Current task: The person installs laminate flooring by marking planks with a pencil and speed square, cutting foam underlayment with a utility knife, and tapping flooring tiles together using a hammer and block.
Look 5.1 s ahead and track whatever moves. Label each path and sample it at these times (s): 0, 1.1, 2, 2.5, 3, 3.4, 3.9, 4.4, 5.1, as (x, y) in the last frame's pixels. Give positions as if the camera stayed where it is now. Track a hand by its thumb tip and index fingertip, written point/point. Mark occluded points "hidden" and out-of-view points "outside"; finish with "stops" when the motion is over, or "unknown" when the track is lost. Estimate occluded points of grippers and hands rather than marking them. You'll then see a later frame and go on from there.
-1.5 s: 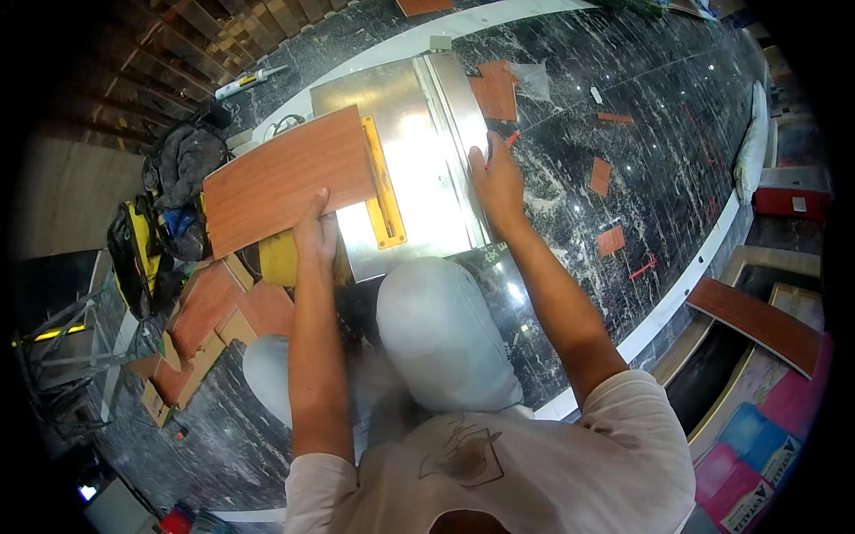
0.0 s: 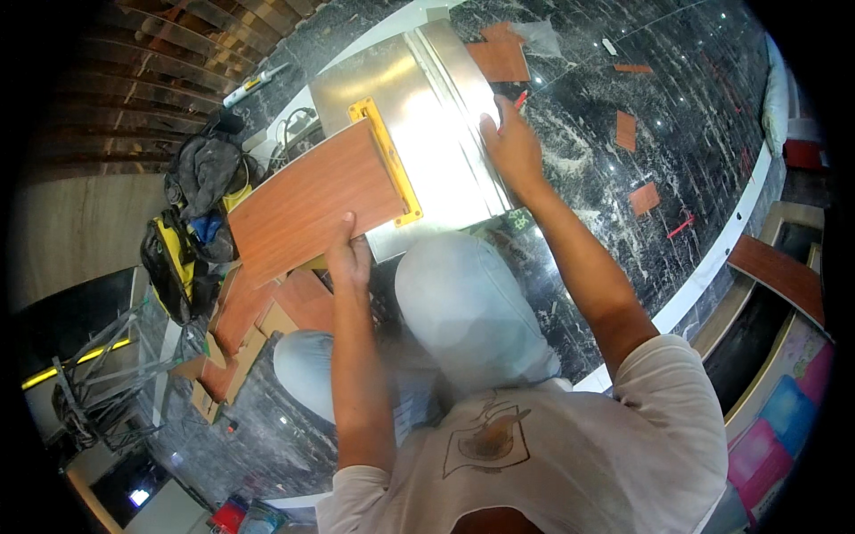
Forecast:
short wood-grain laminate plank: (317, 203) (311, 216) (227, 399) (230, 375) (240, 344) stops
long wood-grain laminate plank: (309, 303) (309, 303) (309, 303) (309, 303) (309, 303) (313, 366) (195, 383) (185, 284) (221, 181)
red pencil: (520, 101) (529, 138) (571, 132) (552, 160) (501, 172) (492, 178) hidden hidden (262, 148)
left hand: (350, 215)/(338, 205) (358, 227)/(347, 215) (270, 363)/(266, 360) (270, 337)/(270, 334) (316, 344)/(319, 353) (340, 343)/(349, 349) (229, 368)/(235, 361) (198, 365)/(209, 354) (230, 198)/(226, 188)
right hand: (485, 118)/(501, 101) (497, 164)/(503, 135) (552, 162)/(550, 131) (531, 201)/(525, 166) (489, 212)/(477, 186) (480, 213)/(467, 190) (294, 337)/(298, 301) (222, 260)/(216, 252) (271, 192)/(256, 163)

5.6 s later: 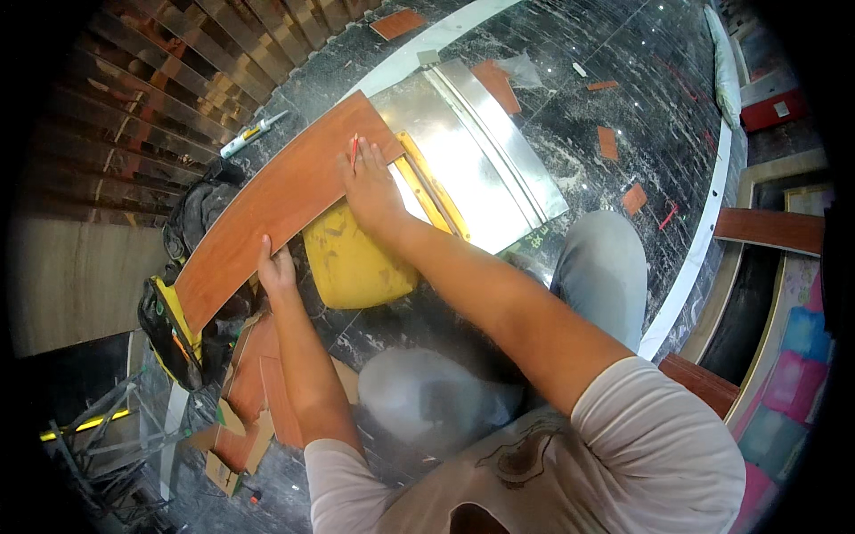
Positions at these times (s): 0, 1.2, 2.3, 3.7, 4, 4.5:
long wood-grain laminate plank: (281, 200) (286, 210) (295, 219) (311, 246) (311, 256) (316, 264)
red pencil: (354, 151) (354, 157) (359, 176) (374, 207) (376, 214) (384, 226)
left hand: (264, 237)/(258, 228) (258, 245)/(249, 235) (264, 260)/(256, 248) (276, 288)/(268, 278) (279, 293)/(272, 283) (284, 303)/(276, 293)
right hand: (354, 182)/(346, 153) (354, 189)/(349, 160) (360, 207)/(358, 174) (379, 241)/(375, 208) (383, 250)/(379, 215) (387, 259)/(383, 229)

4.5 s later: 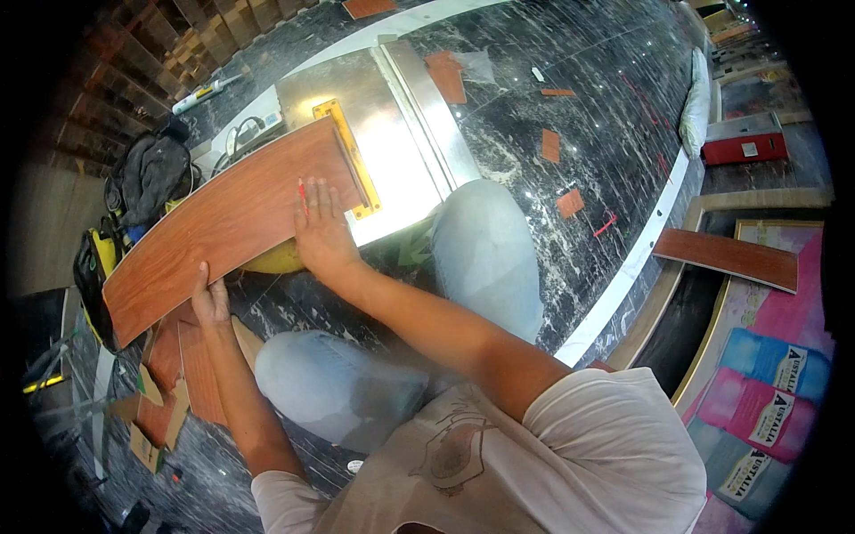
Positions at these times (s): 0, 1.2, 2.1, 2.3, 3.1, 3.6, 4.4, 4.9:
short wood-grain laminate plank: (200, 374) (200, 374) (200, 374) (200, 374) (221, 425) (213, 455) outside hidden
long wood-grain laminate plank: (230, 220) (228, 242) (220, 363) (224, 368) (207, 351) (204, 368) (114, 524) (129, 531)
red pencil: (302, 192) hidden (396, 22) hidden hidden hidden hidden hidden
left hand: (202, 263)/(197, 253) (216, 280)/(207, 266) (227, 381)/(220, 377) (231, 384)/(226, 381) (207, 380)/(202, 372) (200, 400)/(195, 389) unknown
right hand: (301, 225)/(302, 195) (316, 245)/(311, 212) (388, 26)/(401, 27) (371, 37)/(398, 42) (509, 51)/(502, 60) (554, 112)/(551, 106) unknown

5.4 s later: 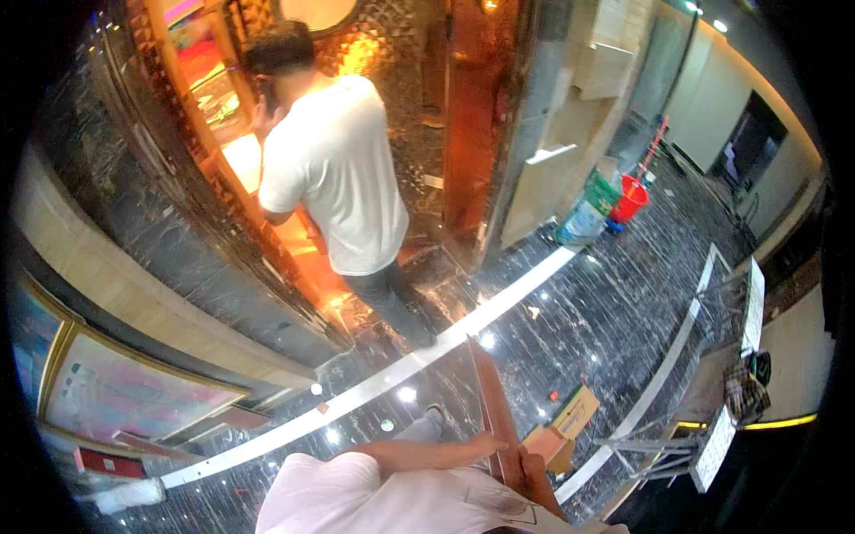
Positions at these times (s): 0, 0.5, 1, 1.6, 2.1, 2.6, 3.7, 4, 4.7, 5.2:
long wood-grain laminate plank: (497, 414) (485, 361) (446, 329) (393, 248) (356, 236) (322, 251) (242, 235) (240, 211) (231, 226) (231, 227)
red pencil: hidden hidden hidden (370, 89) (334, 59) (344, 74) (370, 103) (340, 133) (286, 195) (280, 179)
copper textured door with round window: (394, 87) (394, 87) (394, 87) (394, 87) (313, 47) (318, 71) (375, 141) (382, 153) (306, 131) (280, 110)
left hand: (508, 448)/(493, 449) (495, 391)/(492, 394) (459, 333)/(458, 341) (391, 247)/(392, 250) (357, 233)/(358, 236) (320, 253)/(314, 248) (228, 246)/(231, 243) (219, 231)/(223, 231) (213, 234)/(216, 236) (213, 235)/(216, 238)
right hand: (512, 449)/(523, 458) (511, 396)/(512, 401) (490, 347)/(500, 356) (362, 103)/(359, 98) (329, 78)/(324, 76) (339, 77)/(334, 76) (362, 114)/(366, 115) (302, 223)/(305, 229) (277, 199)/(282, 203) (269, 187)/(274, 186)

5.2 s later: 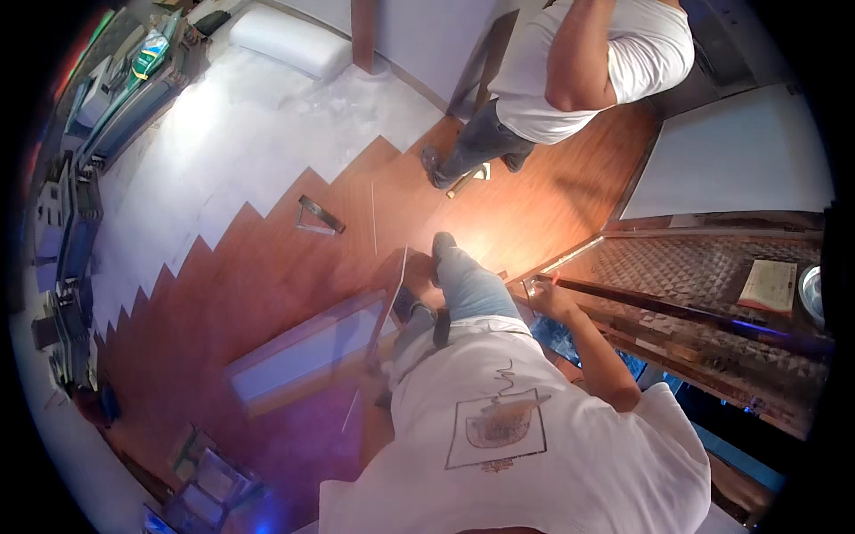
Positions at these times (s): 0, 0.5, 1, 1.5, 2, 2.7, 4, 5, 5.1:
short wood-grain laminate plank: hidden hidden hidden hidden hidden (434, 182) (400, 122) (418, 116) (417, 117)
long wood-grain laminate plank: (385, 327) (365, 307) (383, 302) (396, 305) (411, 248) (478, 113) (351, 101) (346, 115) (345, 117)
red pencil: (550, 283) (525, 198) (517, 224) hidden hidden hidden hidden (438, 124) (436, 127)
copper textured door with round window: (695, 283) (490, 127) stops
left hand: (375, 367)/(374, 361) (368, 358)/(358, 355) (375, 351)/(378, 349) (372, 348)/(377, 348) (378, 285)/(384, 280) (444, 165)/(448, 163) (335, 131)/(338, 130) (341, 130)/(345, 135) (357, 129)/(357, 133)
right hand: (536, 303)/(534, 291) (512, 184)/(508, 191) (509, 207)/(512, 224) (544, 312)/(545, 325) (459, 229)/(458, 232) (473, 157)/(465, 154) (412, 115)/(411, 120) (437, 116)/(436, 120) (435, 117)/(435, 121)

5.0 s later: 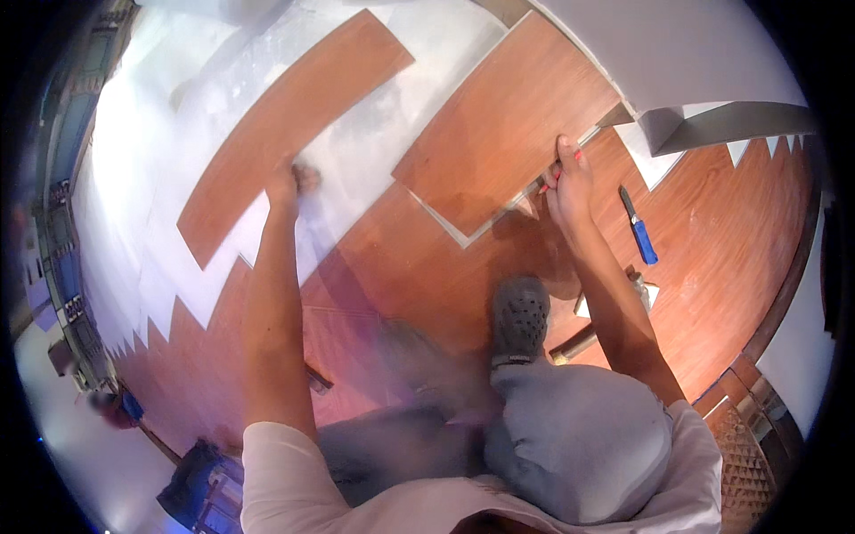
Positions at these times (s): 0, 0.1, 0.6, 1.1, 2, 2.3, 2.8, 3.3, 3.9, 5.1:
short wood-grain laminate plank: (505, 123) (500, 124) (496, 140) (494, 149) (497, 154) (486, 152) (475, 165) (475, 161) (477, 162) (478, 167)
red pencil: (566, 166) (557, 169) (546, 176) (550, 186) hidden hidden hidden hidden hidden hidden
left hand: (289, 151)/(304, 161) (325, 149)/(330, 155) (396, 164)/(391, 158) (399, 168)/(396, 161) (392, 178)/(393, 165) (387, 184)/(382, 173) (401, 191)/(376, 187) (398, 184)/(381, 171) (399, 179)/(386, 171) (414, 190)/(382, 177)
right hand: (566, 137)/(561, 149) (561, 135)/(556, 147) (552, 142)/(549, 153) (558, 147)/(556, 158) (533, 168)/(533, 179) (532, 166)/(529, 174) (501, 91)/(506, 76) (491, 84)/(499, 69) (496, 80)/(504, 68) (489, 90)/(503, 88)

